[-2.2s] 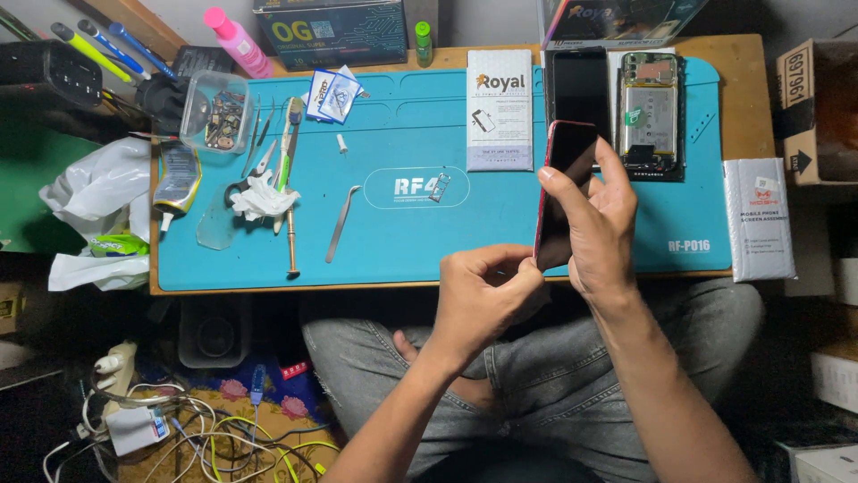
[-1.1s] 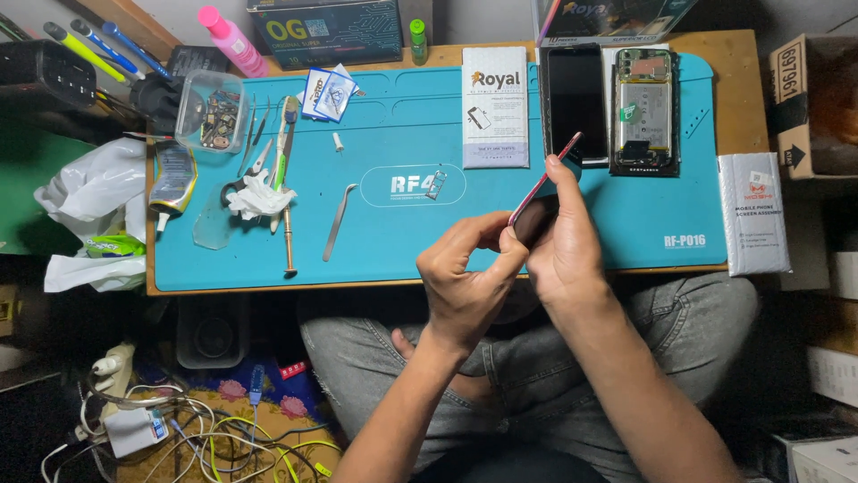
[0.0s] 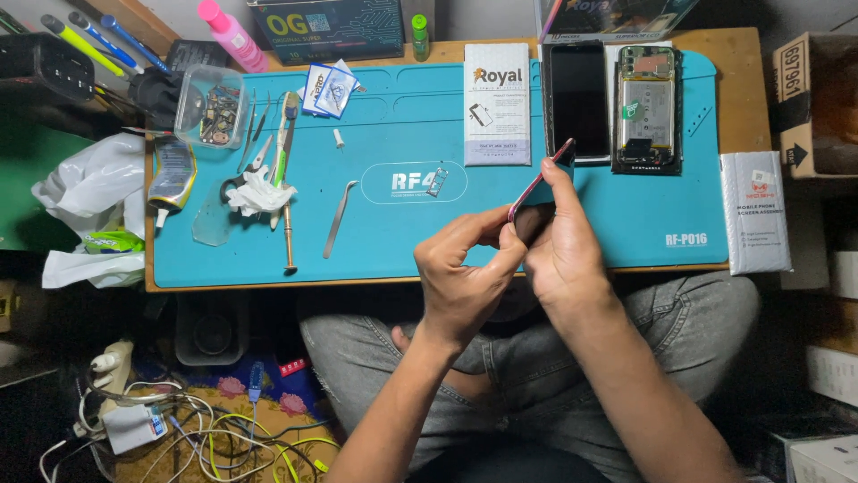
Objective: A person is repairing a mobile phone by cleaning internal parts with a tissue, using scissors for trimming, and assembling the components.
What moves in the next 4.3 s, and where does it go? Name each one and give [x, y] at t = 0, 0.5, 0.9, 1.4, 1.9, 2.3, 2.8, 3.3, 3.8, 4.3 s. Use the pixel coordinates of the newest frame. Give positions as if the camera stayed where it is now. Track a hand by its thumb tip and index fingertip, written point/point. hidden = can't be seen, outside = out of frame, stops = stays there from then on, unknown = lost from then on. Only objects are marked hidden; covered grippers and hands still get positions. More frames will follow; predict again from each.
phone body with black screen and exposed battery: [542, 190] [549, 192] [534, 182] [535, 187] [511, 234] [514, 223] [519, 218] [536, 191] [525, 197] [543, 200]
red and pink phone back cover: [538, 181] [546, 180] [529, 182] [528, 186] [504, 233] [498, 227] [498, 224] [523, 188] [484, 184] [413, 191]
left hand: [507, 225]/[515, 203] [513, 239]/[522, 218] [504, 240]/[511, 211] [516, 239]/[512, 206] [495, 188]/[494, 152] [473, 181]/[491, 168] [473, 188]/[481, 177] [534, 234]/[514, 189] [486, 216]/[477, 177] [379, 223]/[389, 192]
right hand: [550, 140]/[509, 188] [562, 151]/[531, 205] [552, 150]/[529, 168] [540, 181]/[532, 159] [499, 234]/[513, 174] [496, 244]/[515, 161] [502, 246]/[519, 158] [537, 190]/[522, 158] [555, 183]/[531, 158] [544, 198]/[553, 173]

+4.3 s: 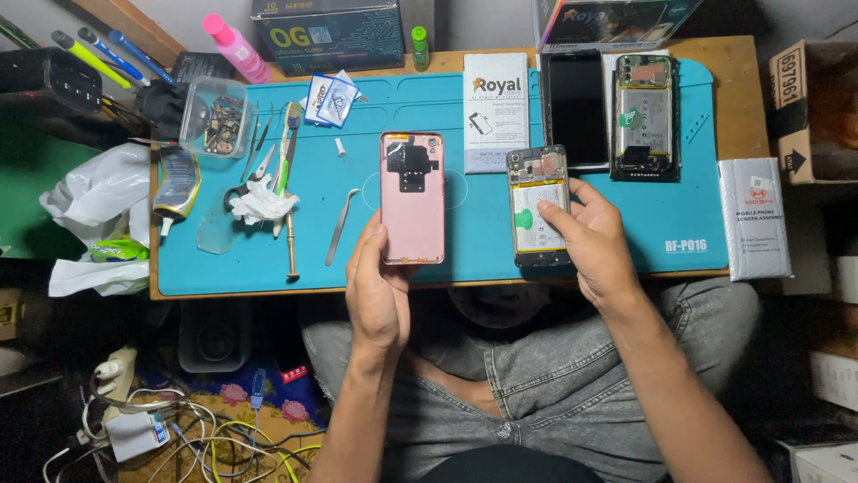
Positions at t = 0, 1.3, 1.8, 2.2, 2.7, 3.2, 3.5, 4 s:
phone body with black screen and exposed battery: [540, 205] [494, 115] stops
red and pink phone back cover: [413, 197] [467, 195] [500, 227] [504, 229] [502, 263] [506, 267] [499, 256] [521, 233]
left hand: [379, 228]/[389, 198] [434, 225]/[445, 198] [480, 265]/[482, 236] [483, 264]/[484, 240] [461, 212]/[470, 193] [479, 196]/[472, 210] [437, 193]/[461, 192] [436, 213]/[440, 203]
right hand: [541, 204]/[550, 179] [484, 212]/[488, 188] [512, 245]/[511, 224] [516, 245]/[517, 228] [513, 271]/[509, 254] [512, 275]/[513, 260] [517, 270]/[515, 252] [535, 246]/[535, 227]

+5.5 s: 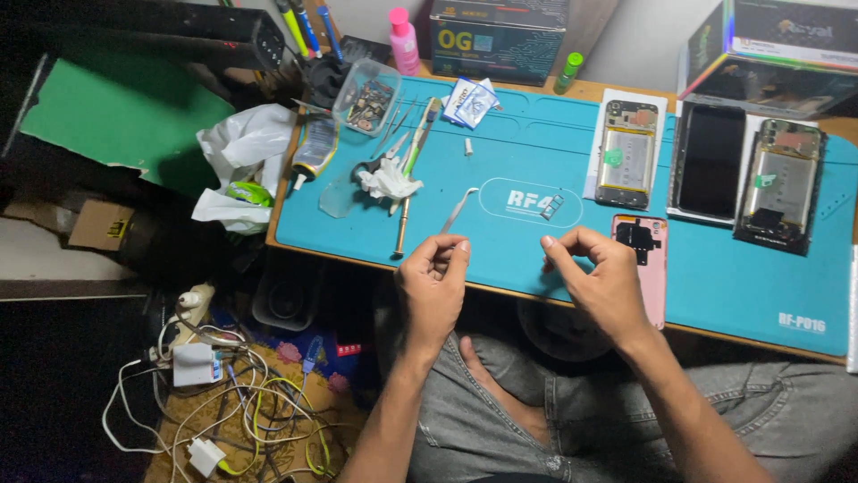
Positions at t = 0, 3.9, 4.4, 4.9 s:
left hand: [464, 246]/[467, 242] [392, 181]/[388, 181] [391, 182]/[386, 183] [379, 182]/[375, 179]

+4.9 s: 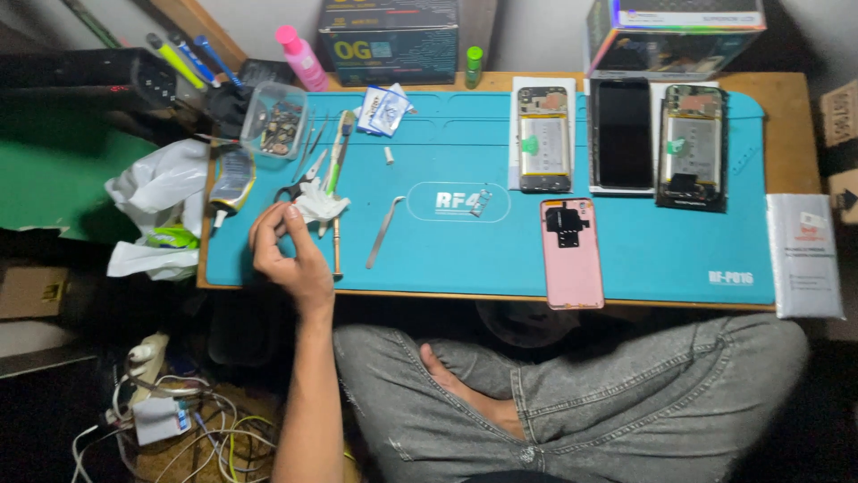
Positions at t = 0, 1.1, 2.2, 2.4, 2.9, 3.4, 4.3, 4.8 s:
small black-handled scissors: [304, 180] [296, 165] [313, 161] [332, 159] [298, 173] [287, 185] [480, 231] [494, 234]
left hand: [293, 208]/[290, 205] [281, 187]/[280, 174] [299, 191]/[291, 180] [323, 194]/[305, 167] [306, 190]/[293, 173] [302, 205]/[297, 182] [512, 264]/[511, 240] [527, 268]/[523, 244]
right hand: [816, 482]/[774, 434] [472, 229]/[467, 222] [346, 179]/[351, 165] [323, 176]/[319, 160] [330, 99]/[335, 101] [351, 107]/[335, 98] [616, 258]/[633, 230] [623, 240]/[624, 223]

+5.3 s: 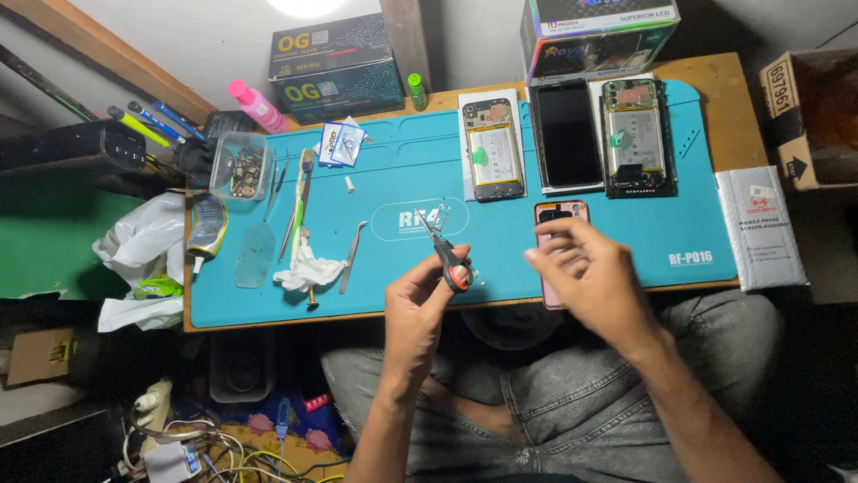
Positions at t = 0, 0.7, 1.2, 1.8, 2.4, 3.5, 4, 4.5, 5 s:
small black-handled scissors: [442, 250] [443, 252] [450, 278] [471, 301] [466, 253] [543, 224] [448, 246] [423, 251] [394, 244]
thin dark flex cable strip: hidden [493, 263] [493, 263] [493, 263] hidden hidden [470, 237] [458, 246] [442, 239]
left hand: [467, 271]/[466, 251] [466, 272]/[459, 250] [478, 294]/[475, 297] [500, 324]/[503, 311] [484, 274]/[490, 274] [561, 241]/[561, 231] [466, 272]/[476, 263] [443, 277]/[449, 265] [423, 258]/[420, 262]
right hand: [535, 258]/[540, 231] [491, 288]/[490, 272] [506, 308]/[502, 281] [536, 308]/[545, 282] [614, 217]/[625, 188] [599, 215]/[599, 191] [472, 245]/[463, 233] [456, 245]/[451, 234] [457, 227]/[454, 222]

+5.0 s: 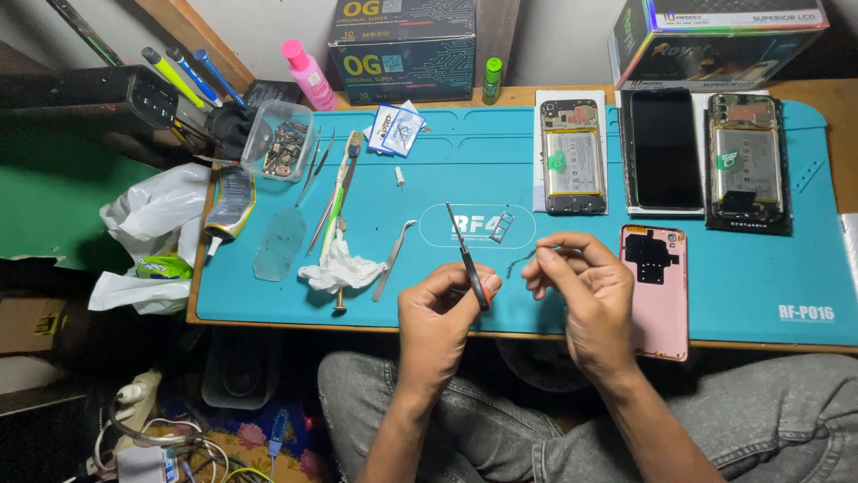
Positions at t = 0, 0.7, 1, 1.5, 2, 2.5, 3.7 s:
small black-handled scissors: [468, 260] [547, 290] [578, 275] stops
thin dark flex cable strip: [521, 262] [601, 226] [625, 209] [622, 217] [619, 220] [611, 222] [605, 224]
left hand: [501, 281]/[495, 285] [566, 325]/[540, 329] [592, 314]/[557, 316] [589, 317]/[551, 315] [585, 320]/[555, 318] [584, 320]/[556, 320] [578, 319]/[550, 321]
right hand: [545, 251]/[539, 244] [595, 261]/[592, 237] [611, 249]/[613, 224] [609, 260]/[612, 229] [606, 253]/[612, 228] [604, 257]/[607, 229] [605, 264]/[603, 229]

